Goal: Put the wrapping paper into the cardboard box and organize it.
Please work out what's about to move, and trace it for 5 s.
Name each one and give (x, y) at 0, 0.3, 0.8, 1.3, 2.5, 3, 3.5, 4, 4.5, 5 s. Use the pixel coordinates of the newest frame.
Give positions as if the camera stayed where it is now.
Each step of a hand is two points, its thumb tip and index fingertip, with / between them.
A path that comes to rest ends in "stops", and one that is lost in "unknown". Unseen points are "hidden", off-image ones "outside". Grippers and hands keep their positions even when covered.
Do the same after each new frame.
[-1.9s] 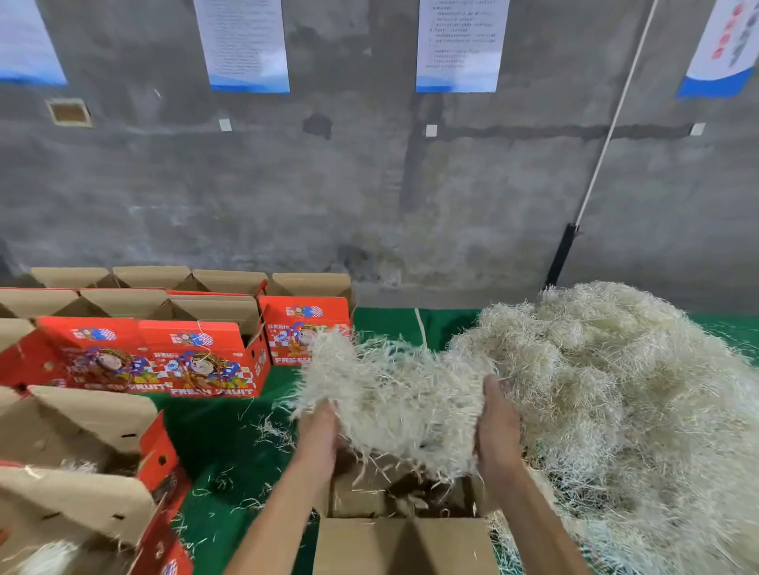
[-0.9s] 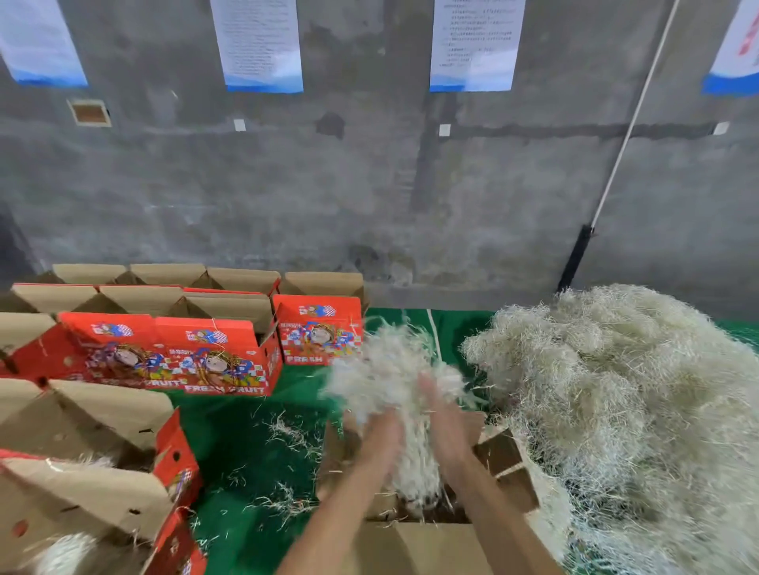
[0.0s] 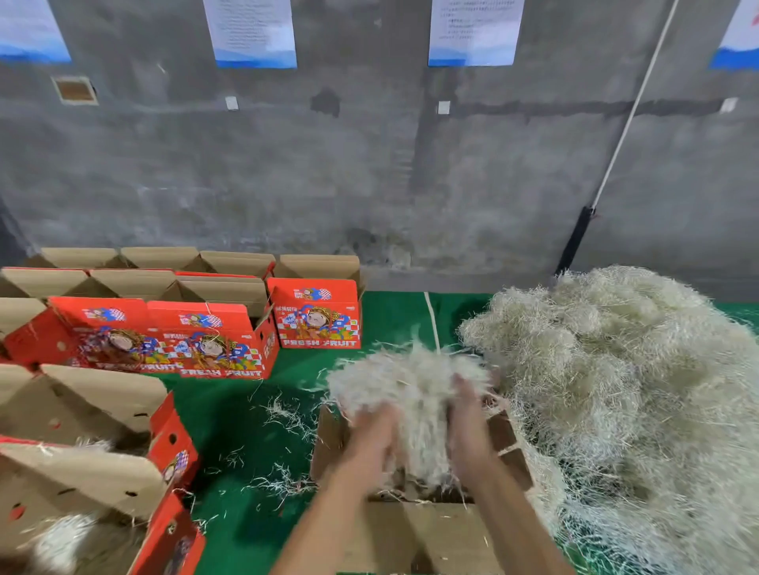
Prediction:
bunch of shredded paper: (409, 403) (385, 416) (391, 422) (401, 429) (409, 442) (402, 443) (401, 462) (403, 459) (364, 436) (405, 454)
small tuft of shredded paper: hidden hidden hidden hidden hidden hidden hidden hidden (347, 336) (382, 277)
left hand: (396, 410)/(390, 411) (315, 396)/(327, 402) (310, 422)/(314, 419) (339, 421)/(344, 424) (351, 441)/(348, 413) (354, 464)/(358, 441) (382, 491)/(378, 491) (337, 397)/(332, 387) (332, 374)/(342, 366) (361, 477)/(362, 476)
right hand: (454, 386)/(434, 392) (509, 380)/(497, 405) (494, 382)/(495, 388) (489, 366)/(465, 375) (454, 421)/(465, 423) (456, 426)/(470, 452) (434, 489)/(436, 493) (331, 436)/(348, 443) (342, 327)/(349, 354) (381, 261)/(371, 292)

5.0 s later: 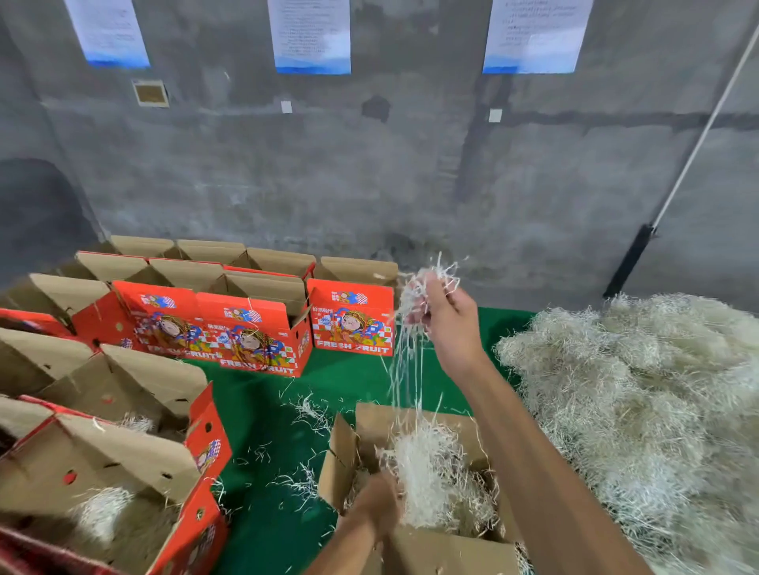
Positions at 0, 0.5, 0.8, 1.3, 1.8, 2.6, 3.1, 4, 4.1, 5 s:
bunch of shredded paper: (433, 474) (441, 477) (425, 484) (442, 492) (442, 492) (421, 495) (416, 508) (410, 506) (419, 506) (411, 496)
small tuft of shredded paper: (425, 290) (438, 282) (475, 259) (469, 276) (637, 292) hidden hidden hidden hidden hidden
left hand: (385, 492)/(386, 491) (473, 367)/(464, 385) (460, 446)/(457, 471) (485, 367)/(447, 345) (538, 353)/(544, 362) (424, 457)/(436, 466) (389, 498)/(402, 486) (370, 496)/(374, 485) (375, 500)/(390, 481) (412, 472)/(413, 453)
right hand: (425, 275)/(412, 305) (438, 261)/(433, 299) (481, 234)/(464, 265) (474, 256)/(462, 279) (638, 283)/(619, 320) (444, 480)/(438, 473) (456, 513)/(450, 502) (408, 506)/(401, 498) (395, 514)/(394, 500) (444, 494)/(448, 464)

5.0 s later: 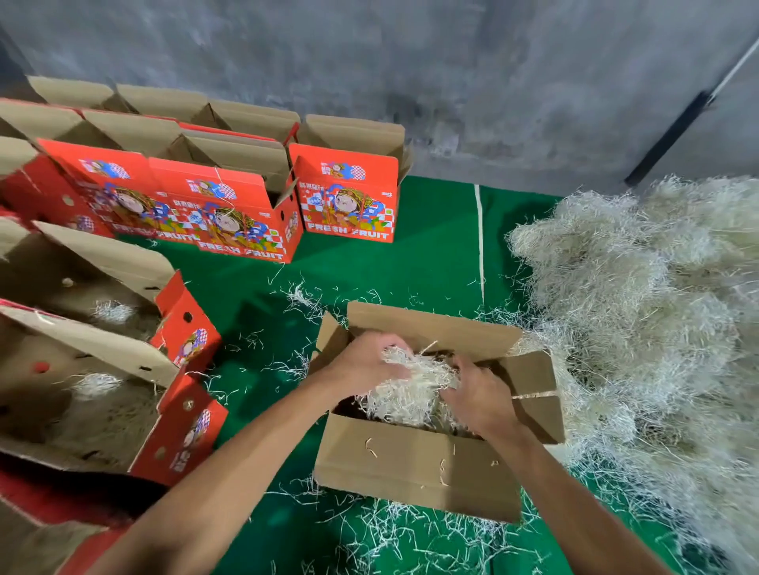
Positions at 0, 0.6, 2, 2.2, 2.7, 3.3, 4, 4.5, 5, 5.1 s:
bunch of shredded paper: (409, 389) (423, 369) (415, 401) (411, 401) (418, 402) (423, 404) (426, 405) (427, 400) (419, 401) (411, 398)
left hand: (414, 373)/(416, 355) (345, 343)/(339, 330) (367, 392)/(382, 390) (391, 389)/(396, 393) (370, 400)/(376, 394) (385, 399)/(405, 396) (383, 398)/(387, 384) (396, 402)/(392, 401) (386, 405)/(383, 409) (384, 396)/(381, 396)
right hand: (445, 391)/(452, 362) (508, 364)/(515, 338) (457, 413)/(442, 392) (439, 398)/(421, 393) (455, 408)/(451, 407) (476, 419)/(460, 401) (472, 409)/(468, 400) (455, 414)/(453, 414) (438, 414)/(438, 415) (436, 397)/(432, 393)

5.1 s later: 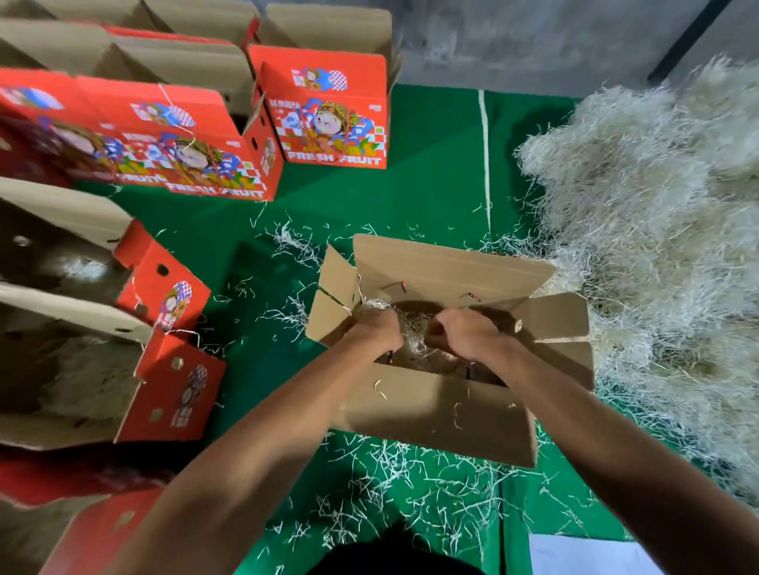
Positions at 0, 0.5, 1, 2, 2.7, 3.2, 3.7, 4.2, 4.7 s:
bunch of shredded paper: (415, 338) (422, 346) (423, 338) (419, 341) (429, 349) (437, 356) (448, 417) stops
red cardboard fruit box: (441, 346) (441, 346) (441, 346) (441, 346) (441, 346) (441, 346) (440, 359) (428, 356) (407, 329)
left hand: (386, 338)/(383, 339) (392, 336)/(384, 329) (388, 353)/(384, 351) (407, 387)/(402, 391) unknown
right hand: (441, 335)/(437, 331) (444, 334)/(435, 331) (448, 374)/(452, 372) (424, 374)/(423, 380) unknown

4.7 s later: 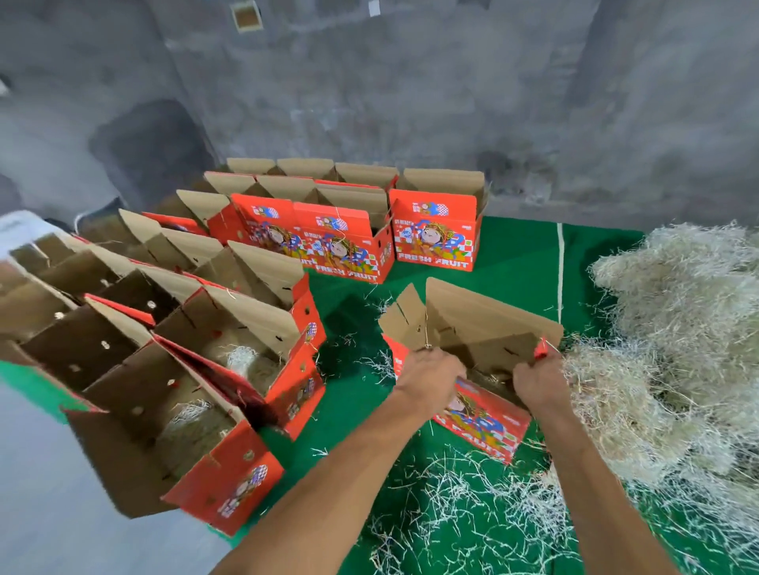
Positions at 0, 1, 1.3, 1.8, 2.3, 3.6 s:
red cardboard fruit box: (468, 370) (329, 312) (307, 305) (282, 290) (269, 285) (263, 273)
red cardboard fruit box: (196, 219) (196, 219) (196, 219) (196, 219) (196, 219) (177, 212)
left hand: (446, 387)/(462, 375) (337, 325)/(339, 317) (326, 321)/(324, 318) (315, 305)/(315, 307) (278, 296)/(291, 290) (222, 217)/(217, 214)
right hand: (523, 374)/(533, 366) (369, 312)/(368, 322) (357, 308)/(350, 317) (321, 294)/(316, 305) (290, 283)/(280, 279) (219, 213)/(226, 216)

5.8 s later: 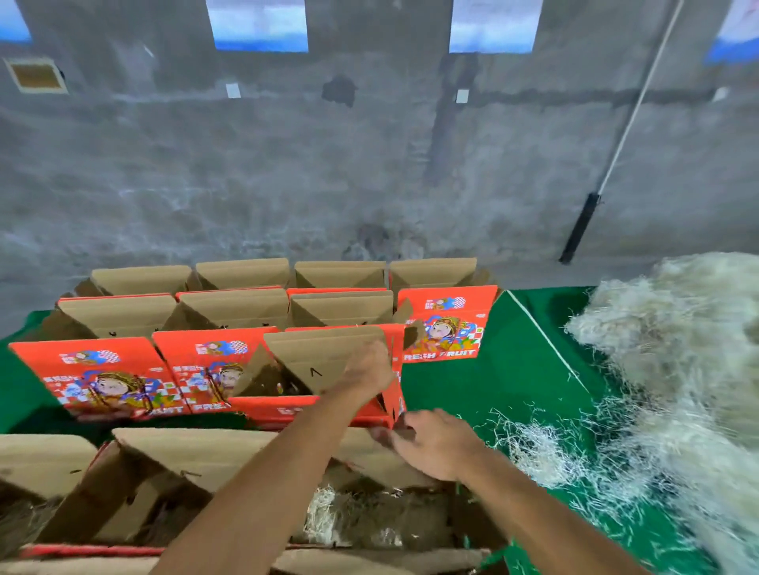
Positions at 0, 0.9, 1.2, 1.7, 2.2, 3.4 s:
red cardboard fruit box: (296, 492) (349, 496) stops
red cardboard fruit box: (318, 379) (635, 455) (596, 431) (526, 398) (646, 408) outside
left hand: (386, 369)/(382, 373) (666, 472)/(660, 473) (606, 432)/(618, 437) (548, 416)/(555, 415) (644, 429)/(651, 435) outside/(738, 428)
right hand: (386, 432)/(407, 439) (669, 451)/(645, 459) (616, 499)/(602, 490) (554, 511)/(535, 493) (627, 453)/(629, 423) (753, 351)/(739, 329)

